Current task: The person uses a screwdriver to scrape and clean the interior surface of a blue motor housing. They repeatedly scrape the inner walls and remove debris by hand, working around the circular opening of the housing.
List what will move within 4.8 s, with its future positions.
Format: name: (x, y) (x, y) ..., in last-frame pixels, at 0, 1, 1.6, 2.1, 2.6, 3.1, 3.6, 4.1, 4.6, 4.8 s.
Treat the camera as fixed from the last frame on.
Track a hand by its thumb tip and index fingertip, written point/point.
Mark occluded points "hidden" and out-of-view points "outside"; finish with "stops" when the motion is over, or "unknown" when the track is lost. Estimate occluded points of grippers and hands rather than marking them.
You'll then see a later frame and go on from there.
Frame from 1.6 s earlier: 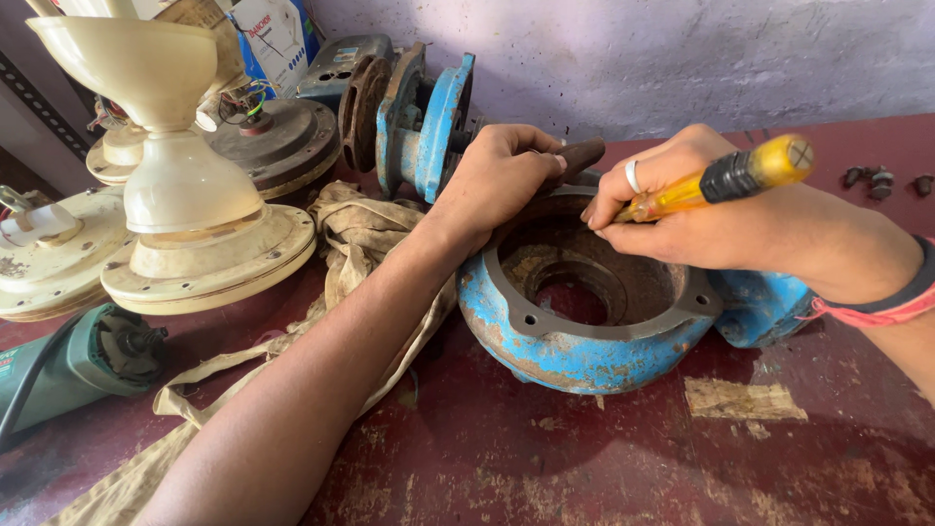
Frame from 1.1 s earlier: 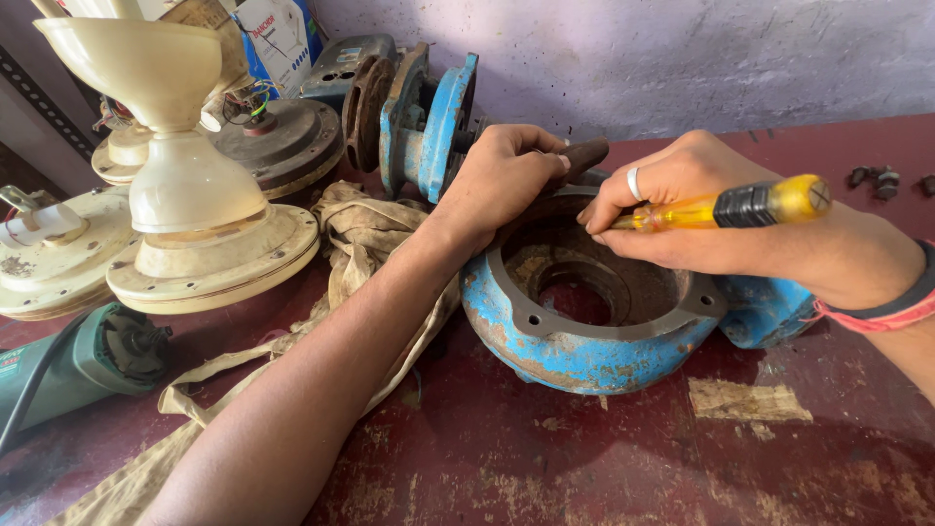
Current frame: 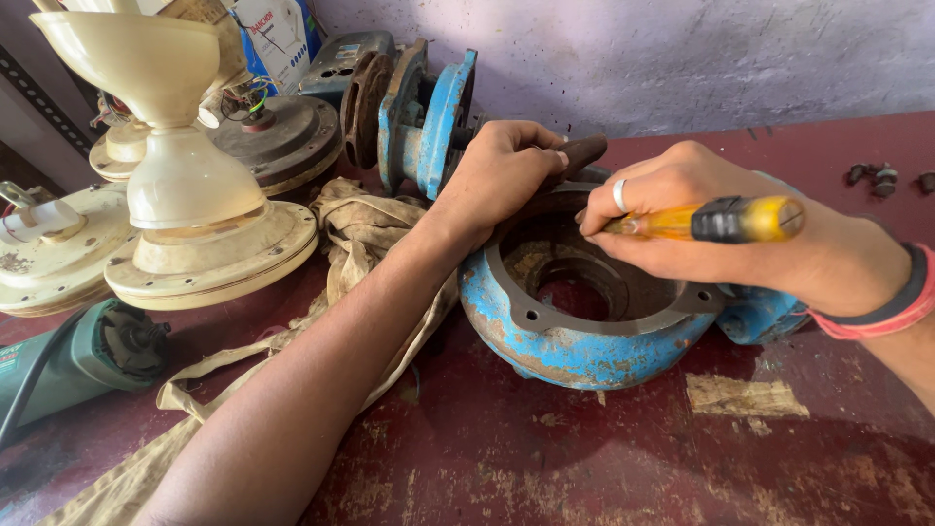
yellow-handled screwdriver with black tape: (665, 224) (703, 196) (700, 182) (702, 183) (677, 175) (699, 177) (694, 168) (693, 187) (697, 206) (686, 170)
right hand: (601, 249)/(585, 235) (622, 247)/(615, 241) (623, 236)/(616, 226) (629, 240)/(629, 233) (602, 239)/(599, 226) (610, 241)/(621, 232) (622, 231)/(621, 225) (619, 235)/(613, 227) (627, 254)/(618, 251) (621, 225)/(616, 212)

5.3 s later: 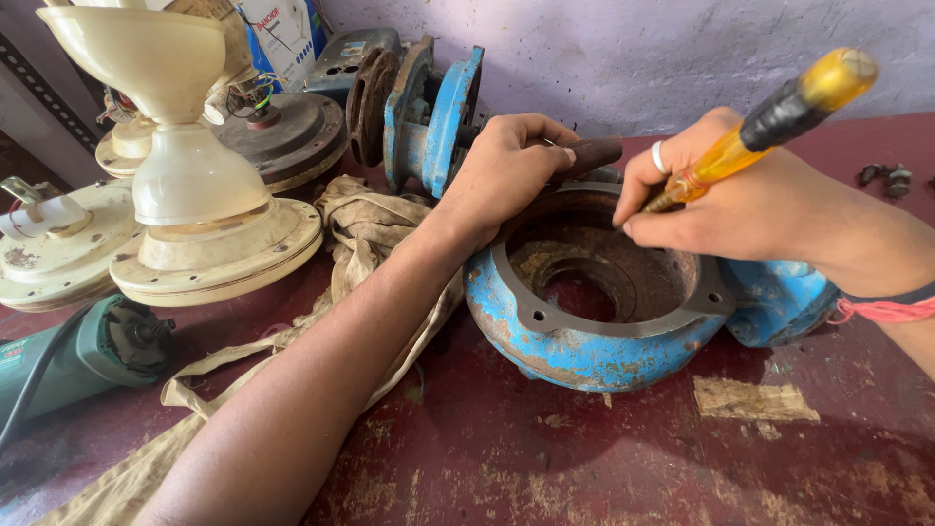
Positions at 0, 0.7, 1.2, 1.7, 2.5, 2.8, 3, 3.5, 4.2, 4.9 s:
yellow-handled screwdriver with black tape: (707, 168) (703, 182) (650, 151) (632, 133) (710, 165) (709, 184) (678, 211) (628, 148) (615, 146) (598, 149)
right hand: (629, 229)/(632, 221) (626, 240)/(618, 224) (604, 228)/(611, 216) (613, 207)/(610, 210) (638, 235)/(630, 238) (629, 230)/(620, 218) (615, 244)/(606, 226) (606, 210)/(592, 199) (618, 212)/(616, 216) (606, 210)/(614, 227)

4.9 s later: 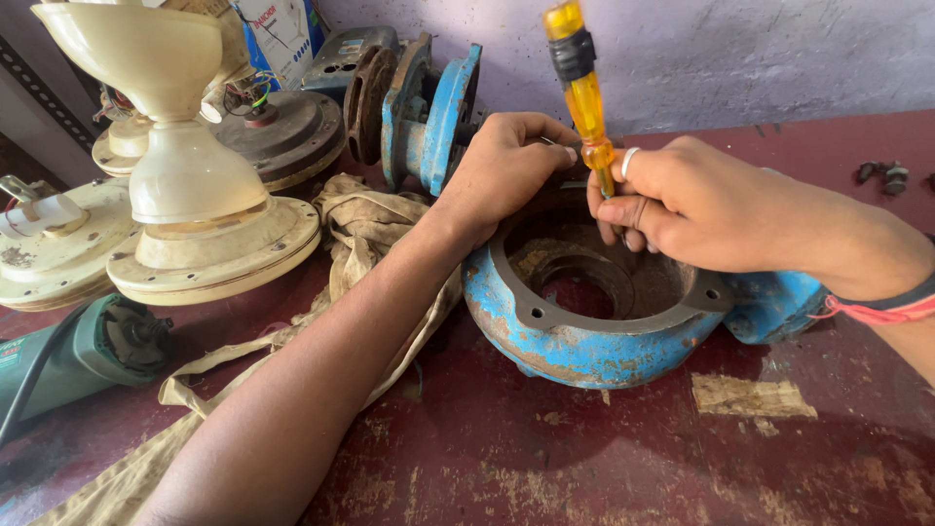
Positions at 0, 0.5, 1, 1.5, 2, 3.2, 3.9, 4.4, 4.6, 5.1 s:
yellow-handled screwdriver with black tape: (596, 146) (615, 137) (606, 131) (601, 134) (601, 126) (570, 137) (590, 128) (588, 134) stops
short rusty brown rod: (586, 154) (586, 153) (586, 155) (587, 156) (587, 157) (597, 153) (612, 150) stops
right hand: (604, 207)/(612, 224) (602, 196)/(597, 206) (592, 197)/(594, 198) (611, 205)/(604, 193) (602, 203)/(602, 204) (607, 216)/(627, 221) (591, 206)/(601, 205) (597, 214)/(612, 214) (595, 212)/(599, 214) (601, 212)/(602, 210)

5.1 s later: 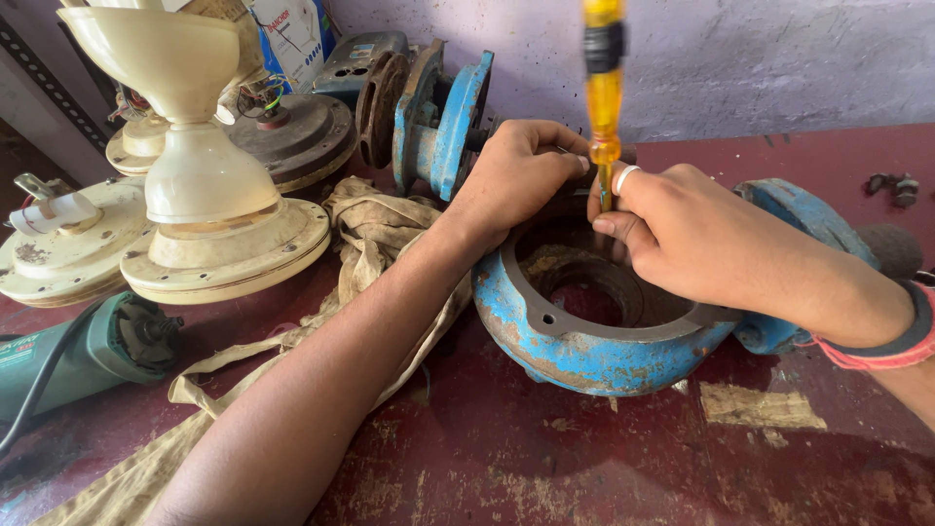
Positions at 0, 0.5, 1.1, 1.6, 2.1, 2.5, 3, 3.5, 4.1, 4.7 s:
yellow-handled screwdriver with black tape: (605, 142) (591, 157) (598, 174) (695, 227) (680, 200) (678, 213) (670, 216) (666, 208) (576, 202) (619, 202)
short rusty brown rod: (622, 156) (616, 159) (607, 158) (599, 157) (602, 158) (602, 156) (602, 155) (601, 156) (611, 154) (601, 157)
right hand: (610, 217)/(611, 214) (587, 239)/(596, 230) (586, 243)/(584, 226) (627, 284)/(648, 270) (614, 255)/(616, 243) (623, 267)/(623, 256) (607, 274)/(596, 262) (596, 267)/(594, 256) (573, 258)/(571, 239) (585, 258)/(577, 247)

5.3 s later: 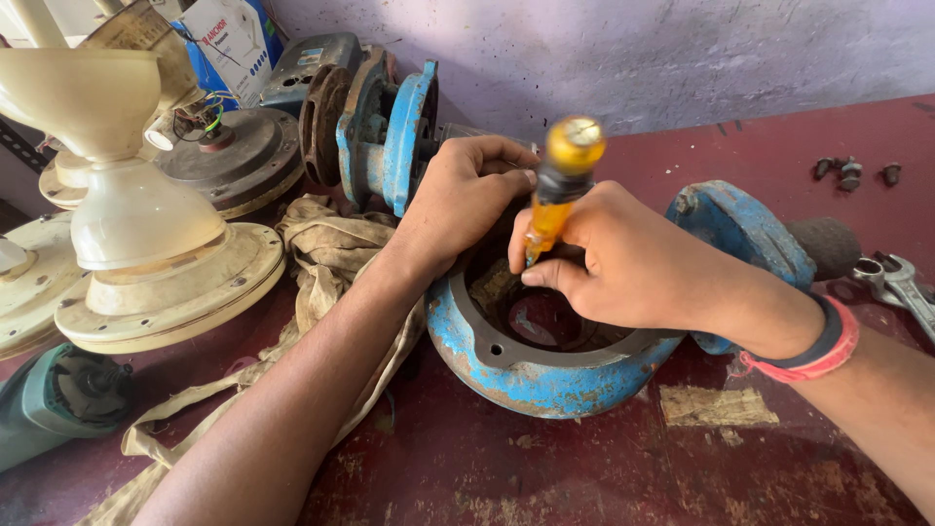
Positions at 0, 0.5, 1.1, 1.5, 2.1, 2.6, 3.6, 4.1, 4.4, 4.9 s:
yellow-handled screwdriver with black tape: (548, 222) (536, 187) (532, 185) (525, 184) (522, 191) (563, 234) (555, 169) (546, 155) (551, 148) (553, 160)
right hand: (521, 279)/(514, 266) (544, 252)/(543, 245) (539, 248)/(541, 240) (531, 246)/(534, 237) (536, 265)/(551, 256) (531, 298)/(528, 284) (509, 250)/(508, 246) (510, 231)/(506, 237) (511, 222)/(504, 218) (514, 230)/(495, 237)

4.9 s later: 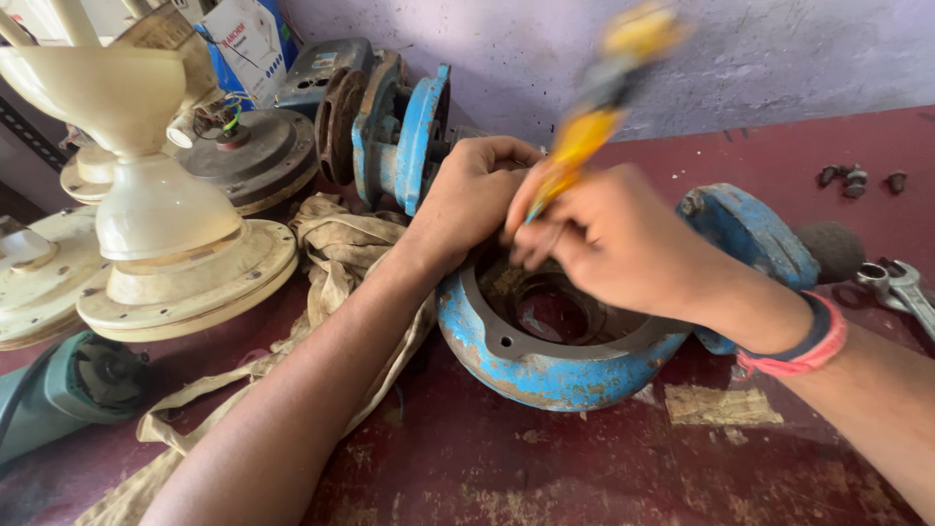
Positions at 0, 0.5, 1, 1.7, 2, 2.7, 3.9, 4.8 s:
yellow-handled screwdriver with black tape: (567, 161) (571, 185) (562, 178) (566, 161) (568, 164) (585, 199) (570, 166) (614, 212)
right hand: (528, 228)/(509, 235) (523, 243)/(524, 244) (516, 243)/(509, 245) (534, 224)/(523, 226) (536, 225)/(526, 225) (516, 274)/(507, 267) (523, 237)/(525, 232) (539, 247)/(553, 241)

